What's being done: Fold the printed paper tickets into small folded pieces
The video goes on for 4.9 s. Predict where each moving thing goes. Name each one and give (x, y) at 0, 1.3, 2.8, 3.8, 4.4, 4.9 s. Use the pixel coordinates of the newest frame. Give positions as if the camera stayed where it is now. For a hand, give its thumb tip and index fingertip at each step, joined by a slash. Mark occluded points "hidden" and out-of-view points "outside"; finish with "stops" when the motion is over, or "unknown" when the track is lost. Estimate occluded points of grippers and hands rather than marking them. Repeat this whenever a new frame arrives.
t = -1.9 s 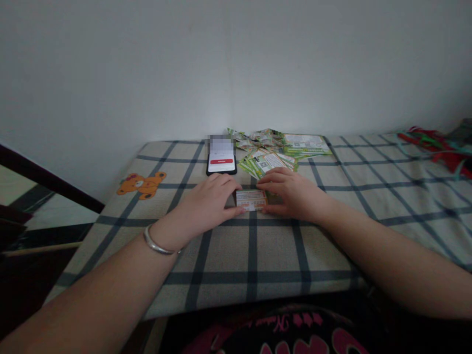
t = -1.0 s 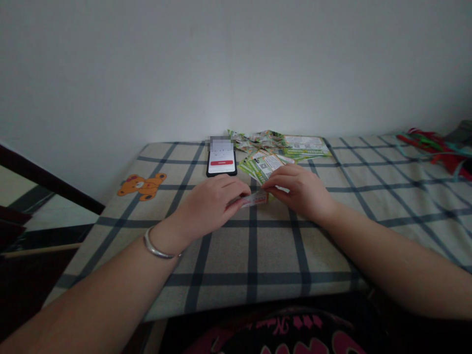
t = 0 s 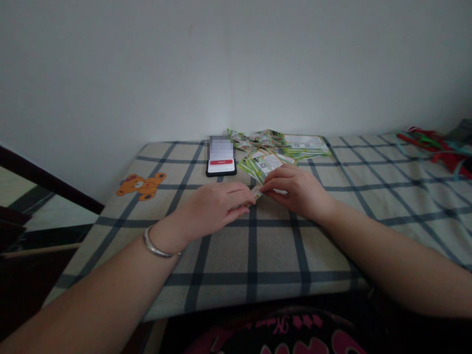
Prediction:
printed paper ticket: (257, 193) (245, 192) (249, 199) (252, 194) stops
left hand: (248, 209)/(254, 205) (237, 190)/(233, 183) (243, 212)/(248, 211) (245, 207)/(251, 207) (247, 208)/(250, 204) (249, 208)/(250, 210)
right hand: (267, 192)/(260, 192) (257, 208)/(253, 206) (270, 207)/(257, 208) (263, 197)/(258, 199) stops

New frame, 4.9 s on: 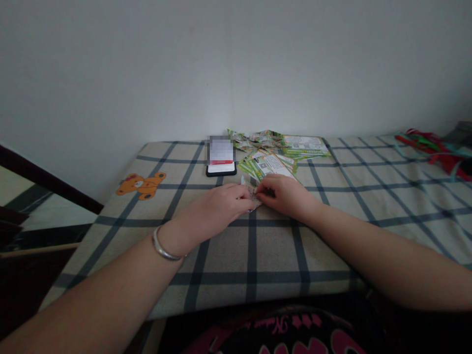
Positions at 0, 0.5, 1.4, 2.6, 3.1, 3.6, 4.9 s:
right hand: (261, 195)/(259, 197) (258, 192)/(256, 193) (259, 202)/(256, 202) (261, 200)/(259, 203) (262, 201)/(258, 203) (264, 204)/(256, 204) (273, 195)/(264, 196)

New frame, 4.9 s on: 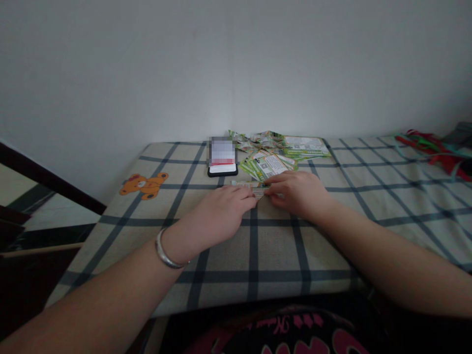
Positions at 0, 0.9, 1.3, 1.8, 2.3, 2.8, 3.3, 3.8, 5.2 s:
left hand: (243, 207)/(254, 207) (240, 209)/(250, 208) (243, 205)/(250, 204) (246, 206)/(254, 203) (248, 206)/(256, 203) (249, 206)/(246, 204) (244, 197)/(242, 201) (241, 196)/(246, 196) (247, 193)/(242, 195)
right hand: (274, 195)/(266, 196) (274, 190)/(275, 192) (270, 193)/(264, 192) (269, 189)/(270, 194) (269, 190)/(272, 193) (259, 198)/(260, 198) (266, 196)/(262, 192) (267, 194)/(261, 193) (269, 190)/(266, 190)

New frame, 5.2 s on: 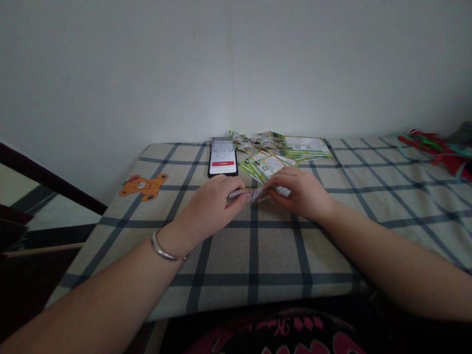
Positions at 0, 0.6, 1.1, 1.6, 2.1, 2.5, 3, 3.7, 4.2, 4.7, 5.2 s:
left hand: (247, 195)/(242, 197) (241, 196)/(246, 180) (243, 199)/(251, 182) (246, 208)/(252, 208) (246, 210)/(252, 209) (245, 211)/(252, 210) (246, 212)/(256, 213) (248, 215)/(253, 217) (248, 214)/(252, 216) (250, 213)/(256, 211) (249, 214)/(255, 211)
right hand: (269, 191)/(267, 191) (265, 191)/(264, 184) (266, 192)/(263, 184) (268, 193)/(262, 183) (278, 193)/(266, 194) (274, 200)/(267, 202) (270, 198)/(267, 198) (261, 193)/(258, 194) stops

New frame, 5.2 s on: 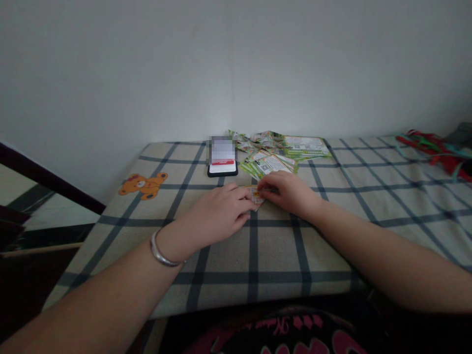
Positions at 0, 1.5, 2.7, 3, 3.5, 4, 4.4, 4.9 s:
left hand: (249, 213)/(255, 210) (249, 212)/(256, 207) (251, 222)/(256, 209) (252, 223)/(255, 209) (251, 223)/(255, 210) (249, 224)/(258, 209) (250, 223)/(257, 209) (253, 225)/(257, 209)
right hand: (261, 193)/(258, 191) (260, 200)/(255, 197) (265, 201)/(258, 204) (263, 207)/(258, 207) (267, 205)/(261, 205) (272, 197)/(266, 198) (273, 196)/(271, 200) (275, 196)/(274, 199)

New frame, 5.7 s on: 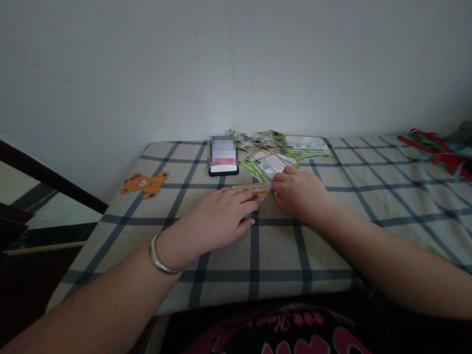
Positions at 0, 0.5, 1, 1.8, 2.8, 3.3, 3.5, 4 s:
left hand: (253, 218)/(260, 205) (252, 220)/(255, 212) (252, 220)/(254, 213) (248, 216)/(252, 217) (246, 209)/(254, 209) (250, 210)/(252, 202) (248, 206)/(251, 202) (242, 203)/(250, 206)
right hand: (277, 191)/(277, 195) (274, 196)/(273, 199) (267, 210)/(265, 213) (276, 193)/(275, 195) (270, 192)/(261, 182) (267, 195)/(259, 188) (268, 199)/(259, 197) (271, 197)/(261, 195)

